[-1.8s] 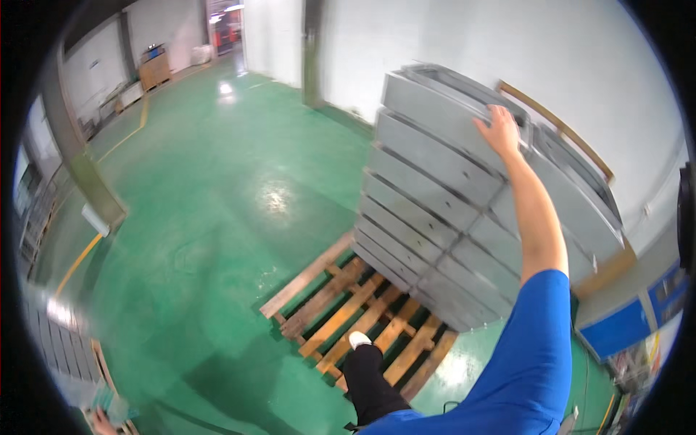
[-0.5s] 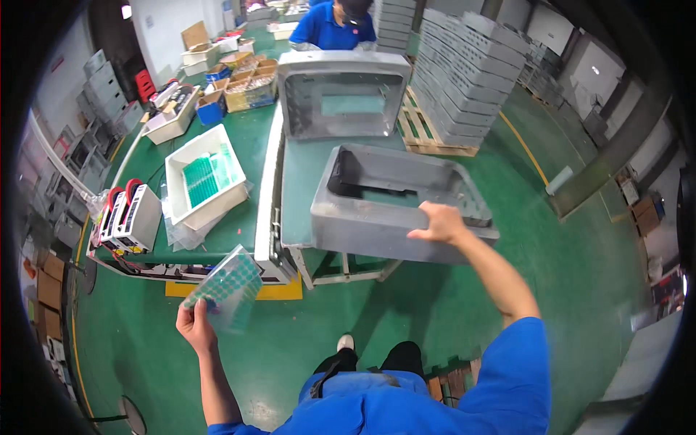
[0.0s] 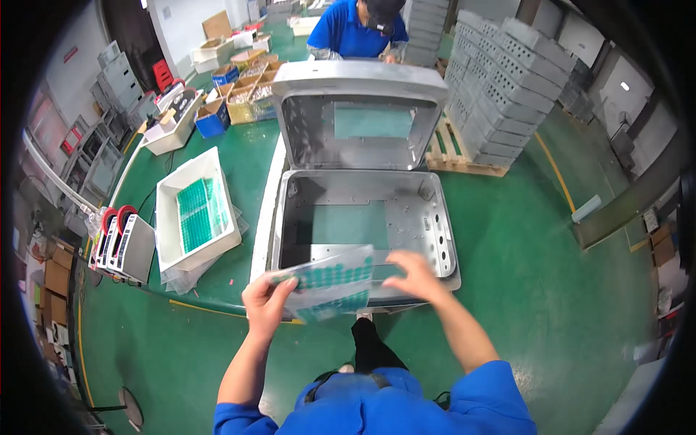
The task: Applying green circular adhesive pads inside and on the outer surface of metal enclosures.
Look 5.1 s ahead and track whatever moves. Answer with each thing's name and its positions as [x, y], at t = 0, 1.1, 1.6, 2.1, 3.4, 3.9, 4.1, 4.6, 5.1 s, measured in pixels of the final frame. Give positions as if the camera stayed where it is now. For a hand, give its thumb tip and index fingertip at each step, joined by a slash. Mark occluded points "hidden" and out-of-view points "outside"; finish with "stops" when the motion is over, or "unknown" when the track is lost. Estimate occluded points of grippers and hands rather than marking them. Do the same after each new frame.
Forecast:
clear sheets of green adhesive dots: [329, 283] [359, 257] [346, 254] [356, 259] [357, 259] [350, 253] [350, 248] [363, 262] [355, 263]
green circular adhesive pad: hidden [370, 220] [355, 213] [357, 205] stops
green circular adhesive pad: hidden hidden hidden hidden hidden hidden hidden [370, 235] [401, 231]
left hand: [294, 282]/[293, 277] [349, 234]/[343, 241] [333, 231]/[327, 240] [344, 244]/[338, 250] [344, 242]/[339, 250] [332, 234]/[327, 240] [333, 233]/[328, 238] [351, 243]/[349, 244] [337, 240]/[333, 244]
right hand: [392, 274]/[398, 253] [374, 230]/[375, 226] [361, 216]/[362, 215] [362, 208]/[362, 207] [361, 207]/[361, 206] [372, 214]/[364, 206] [364, 222]/[361, 217] [375, 241]/[375, 238] [405, 234]/[406, 234]

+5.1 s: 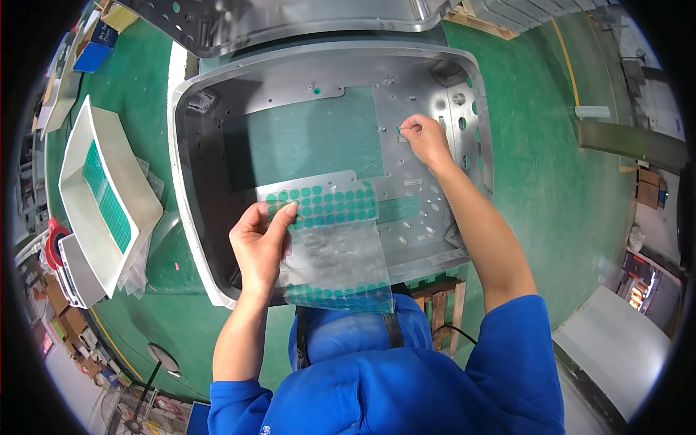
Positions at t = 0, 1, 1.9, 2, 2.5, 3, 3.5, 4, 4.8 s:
clear sheets of green adhesive dots: [332, 248] [334, 243] [329, 318] [332, 324] [337, 325] [330, 302] [332, 299] [329, 302] [325, 312]
green circular adhesive pad: hidden hidden hidden [323, 266] [329, 270] [340, 173] [338, 175] [335, 174] [326, 188]
left hand: [292, 206]/[287, 214] [296, 204]/[290, 214] [297, 288]/[290, 285] [296, 293]/[289, 292] [306, 294]/[302, 289] [297, 285]/[294, 283] [298, 285]/[294, 281] [294, 286]/[290, 283] [281, 308]/[272, 305]
right hand: [403, 132]/[404, 130] [399, 132]/[403, 127] [328, 267]/[322, 259] [328, 276]/[322, 270] [334, 276]/[329, 273] [345, 175]/[344, 173] [341, 175]/[342, 174] [338, 175]/[338, 173] [349, 272]/[337, 257]

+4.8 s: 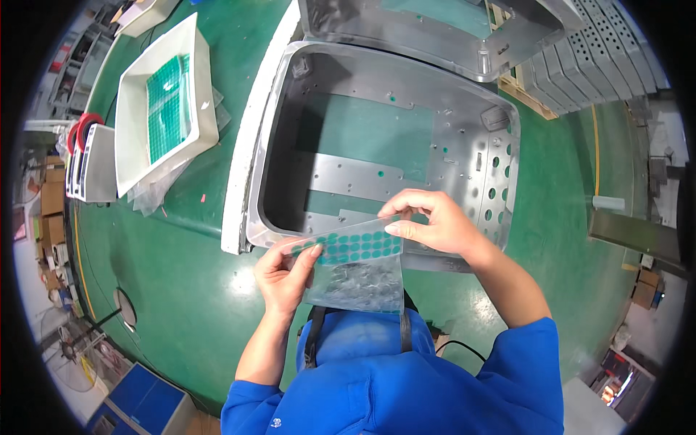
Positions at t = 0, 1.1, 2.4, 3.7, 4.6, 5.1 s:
clear sheets of green adhesive dots: [357, 264] [348, 290] [339, 282] [339, 306] [341, 302] [334, 291]
left hand: [314, 249]/[308, 243] [307, 275]/[300, 271] [309, 273]/[302, 265] [304, 291]/[298, 290] [308, 288]/[302, 284] [301, 276]/[294, 275]
right hand: [392, 230]/[385, 216] [396, 191]/[396, 191] [354, 261]/[345, 240] [355, 218]/[355, 217] [353, 218]/[352, 214] [339, 197]/[341, 188]

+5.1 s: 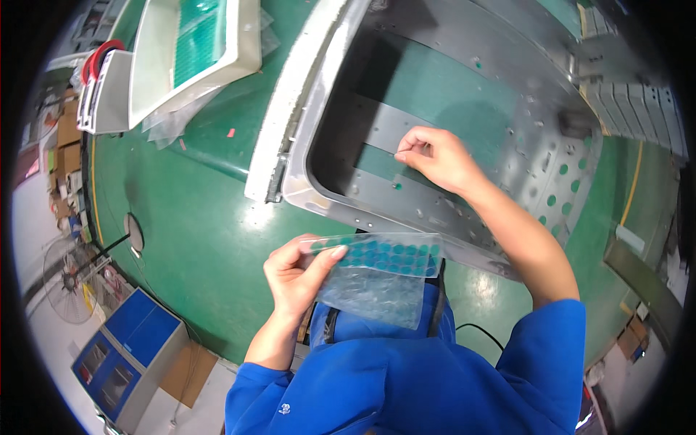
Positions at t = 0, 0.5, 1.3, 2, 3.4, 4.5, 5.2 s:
gray metal enclosure: [440, 128] [440, 128] [440, 128] [440, 128] [440, 128] [440, 128] [459, 156]
clear sheets of green adhesive dots: [376, 277] [384, 240] [387, 200] [414, 207] [416, 204] [427, 212] [273, 260]
green circular adhesive pad: [478, 65] [478, 65] [478, 65] [478, 65] [478, 65] [478, 65] [473, 84]
green circular adhesive pad: [518, 138] [518, 138] [518, 138] [518, 138] [518, 138] [518, 138] [517, 161]
green circular adhesive pad: [448, 144] [448, 144] [448, 144] [448, 144] [448, 144] [448, 144] [442, 164]
green circular adhesive pad: [450, 167] [450, 167] [450, 167] [450, 167] [450, 167] hidden [454, 196]
green circular adhesive pad: [397, 186] [397, 186] [397, 186] [397, 186] [397, 186] hidden [394, 216]
green circular adhesive pad: hidden [365, 185] [366, 144] hidden hidden hidden hidden
left hand: [340, 252]/[331, 250] [342, 202]/[344, 197] [351, 163]/[350, 167] [380, 202]/[376, 196] [377, 200]/[373, 192] [394, 188]/[390, 190] [212, 245]/[213, 236]
right hand: [398, 162]/[402, 151] [377, 190]/[373, 180] [382, 139]/[384, 134] [371, 65]/[370, 63] [368, 64]/[371, 61] [443, 192]/[430, 158] [442, 264]/[454, 264]

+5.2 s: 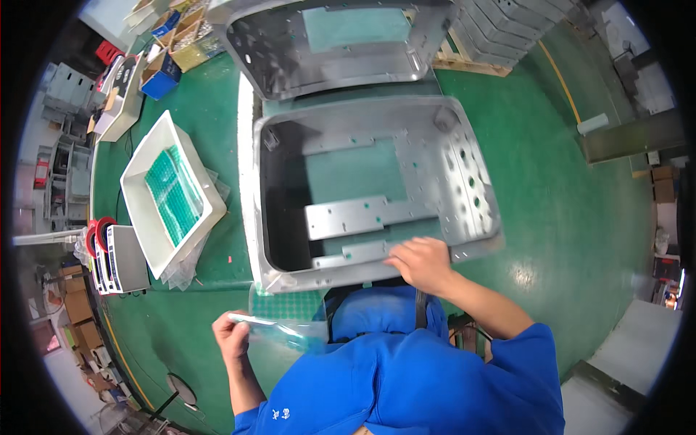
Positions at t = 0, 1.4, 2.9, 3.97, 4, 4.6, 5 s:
gray metal enclosure: [370, 194] [368, 183] [359, 180] stops
clear sheets of green adhesive dots: [287, 319] [295, 154] [332, 197] [338, 192] [338, 192] [338, 191] [331, 196]
green circular adhesive pad: hidden hidden [311, 168] [316, 127] [316, 127] [315, 127] [309, 123]
left hand: [245, 323]/[244, 320] [239, 166]/[243, 170] [315, 180]/[314, 184] [308, 177]/[310, 182] [308, 177]/[310, 182] [308, 177]/[310, 184] [305, 182]/[305, 182]
right hand: [390, 263]/[398, 257] [466, 91]/[454, 91] [322, 168]/[319, 164] [322, 124]/[321, 123] [322, 124]/[321, 124] [320, 125]/[322, 123] [304, 159]/[300, 154]

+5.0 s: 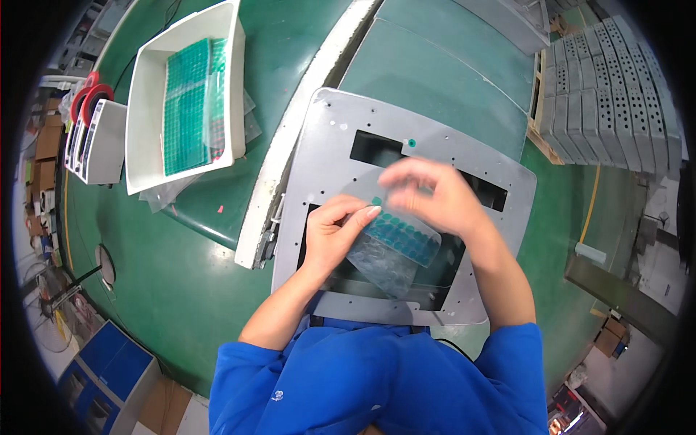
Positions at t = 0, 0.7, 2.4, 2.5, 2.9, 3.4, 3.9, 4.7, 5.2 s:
clear sheets of green adhesive dots: [391, 248] [394, 272] [411, 267] [411, 268] [383, 282] [360, 328] [372, 320] [385, 299] [385, 297]
green circular adhesive pad: [376, 201] [379, 226] [439, 198] [439, 197] [445, 200] stops
green circular adhesive pad: hidden hidden hidden hidden hidden hidden [393, 286] [423, 215] [422, 213]
left hand: [373, 214]/[372, 212] [375, 236]/[375, 233] [392, 229]/[389, 227] [391, 229]/[388, 228] [357, 265]/[350, 253] [345, 302]/[336, 296] [362, 289]/[349, 289] [373, 262]/[363, 260] [374, 260]/[364, 257]
right hand: [392, 196]/[390, 184] [388, 231]/[389, 222] [442, 199]/[451, 192] [442, 197]/[452, 189] [407, 280]/[409, 264] [387, 311]/[381, 302] [400, 293]/[401, 285] [431, 216]/[431, 215] [429, 215]/[430, 215]

